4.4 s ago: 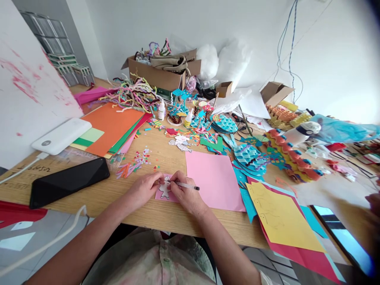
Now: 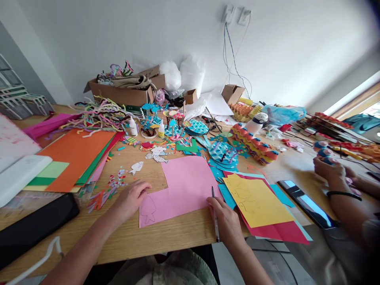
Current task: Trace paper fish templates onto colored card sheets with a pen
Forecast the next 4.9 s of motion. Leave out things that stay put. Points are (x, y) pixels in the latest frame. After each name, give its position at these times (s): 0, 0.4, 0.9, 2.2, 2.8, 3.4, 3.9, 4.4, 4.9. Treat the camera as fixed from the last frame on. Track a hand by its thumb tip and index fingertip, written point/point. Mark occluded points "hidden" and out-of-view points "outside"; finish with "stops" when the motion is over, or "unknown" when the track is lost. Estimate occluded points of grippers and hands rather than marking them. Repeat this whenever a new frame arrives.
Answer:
pen with black tip: (215, 214) (228, 214) (218, 187) (204, 198) (197, 202) (205, 201) (189, 206) (180, 218) (178, 223)
slender white paper fish: hidden hidden hidden hidden hidden (154, 151) (167, 187) (166, 196) (166, 199)
left hand: (145, 192)/(152, 193) (135, 214)/(144, 207) (135, 213)/(144, 203) (160, 155)/(158, 151) (160, 151)/(158, 147) (152, 149)/(155, 146) (166, 180)/(169, 178) (162, 189)/(170, 188) (151, 187)/(158, 189)
right hand: (213, 206)/(206, 203) (224, 209)/(219, 197) (216, 184)/(215, 178) (201, 191)/(198, 187) (197, 198)/(190, 194) (201, 192)/(198, 190) (182, 198)/(179, 196) (177, 208)/(171, 211) (175, 210)/(171, 216)

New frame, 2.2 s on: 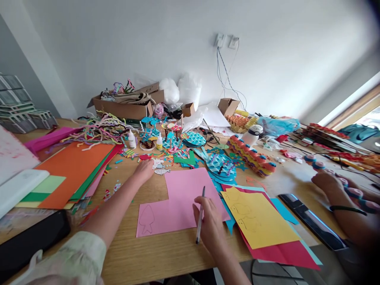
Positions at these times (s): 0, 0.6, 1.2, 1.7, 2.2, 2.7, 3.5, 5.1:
pen with black tip: (201, 215) (194, 220) (202, 218) (185, 225) (175, 238) (174, 243) (172, 244) (183, 238)
slender white paper fish: hidden hidden (151, 165) (163, 204) (162, 214) (161, 217) (160, 217) hidden
left hand: (157, 168)/(156, 164) (158, 163)/(156, 159) (149, 163)/(152, 159) (161, 196)/(165, 193) (158, 205)/(166, 203) (147, 202)/(154, 205) (154, 218)/(162, 221) unknown
right hand: (198, 207)/(195, 203) (194, 215)/(187, 210) (198, 209)/(195, 206) (178, 215)/(175, 213) (172, 227)/(166, 230) (171, 229)/(166, 236) (169, 230)/(164, 235) (184, 225)/(176, 221)

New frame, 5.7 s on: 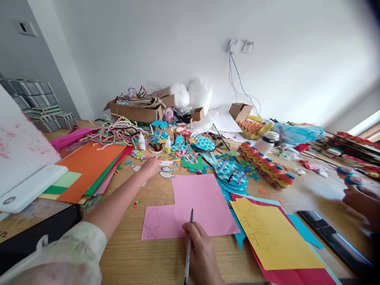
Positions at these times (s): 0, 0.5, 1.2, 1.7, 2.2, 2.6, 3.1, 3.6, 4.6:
pen with black tip: (189, 246) (189, 244) (189, 243) (200, 231) (179, 243) (178, 246) (179, 235) (175, 240) (175, 232)
gray paper fish with black outline: hidden hidden (165, 159) (175, 195) (170, 218) stops
left hand: (162, 167)/(162, 163) (171, 166)/(170, 162) (169, 158)/(167, 155) (168, 192)/(177, 193) (165, 210)/(175, 215) (161, 212)/(175, 212) (147, 230)/(158, 227) (147, 235)/(157, 231) (157, 236)/(168, 228)
right hand: (189, 232)/(181, 229) (189, 232)/(181, 230) (189, 232)/(181, 230) (195, 221)/(192, 217) (180, 235)/(171, 229) (178, 238)/(170, 233) (178, 232)/(170, 222) (175, 234)/(168, 226) (177, 226)/(169, 221)

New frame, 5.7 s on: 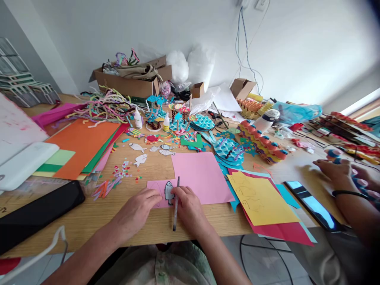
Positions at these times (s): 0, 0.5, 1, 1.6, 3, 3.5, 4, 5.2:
pen with black tip: (176, 203) (179, 202) (181, 201) (192, 189) (184, 185) stops
left hand: (146, 200)/(163, 200) (161, 204)/(171, 201) (160, 205)/(171, 201) (163, 206)/(170, 202) (164, 209)/(172, 201) (165, 210)/(172, 201) (164, 210)/(172, 202) (165, 206)/(172, 199)
right hand: (178, 198)/(169, 195) (178, 199)/(171, 194) (180, 195)/(174, 193) (178, 182)/(172, 184) (172, 191)/(169, 191) (172, 191)/(169, 191) (172, 190)/(169, 190) (172, 187)/(171, 187)

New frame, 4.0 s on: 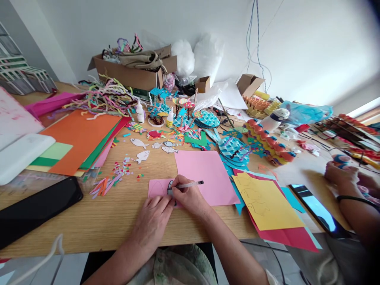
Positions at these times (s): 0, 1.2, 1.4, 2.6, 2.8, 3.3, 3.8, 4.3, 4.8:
pen with black tip: (188, 185) (188, 183) (188, 182) (190, 179) (191, 179) (192, 179) (190, 205) (189, 205) (197, 194)
left hand: (167, 210)/(175, 201) (167, 206)/(175, 199) (167, 206)/(175, 199) (167, 201)/(175, 198) (168, 201)/(174, 198) (168, 201)/(174, 199) (167, 200)/(175, 194) stops
right hand: (175, 190)/(172, 190) (176, 187)/(174, 187) (176, 186)/(174, 186) (178, 181)/(178, 181) (178, 180)/(178, 180) (180, 179)/(179, 180) (180, 198)/(174, 190) (180, 198)/(174, 191) (183, 186)/(177, 186)

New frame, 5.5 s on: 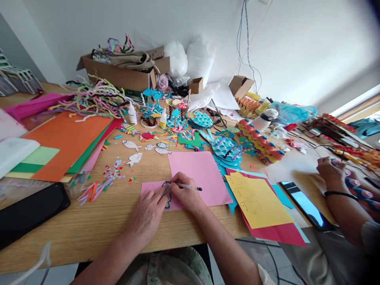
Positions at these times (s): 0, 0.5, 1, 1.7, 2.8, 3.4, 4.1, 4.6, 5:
pen with black tip: (185, 186) (186, 187) (186, 188) (187, 187) (189, 189) (189, 194) (191, 199) (191, 201) (191, 203)
right hand: (173, 184)/(171, 185) (173, 185)/(171, 185) (173, 185)/(172, 186) (174, 184)/(174, 185) (177, 187)/(174, 188) (176, 192)/(175, 192) (178, 194)/(177, 196) stops

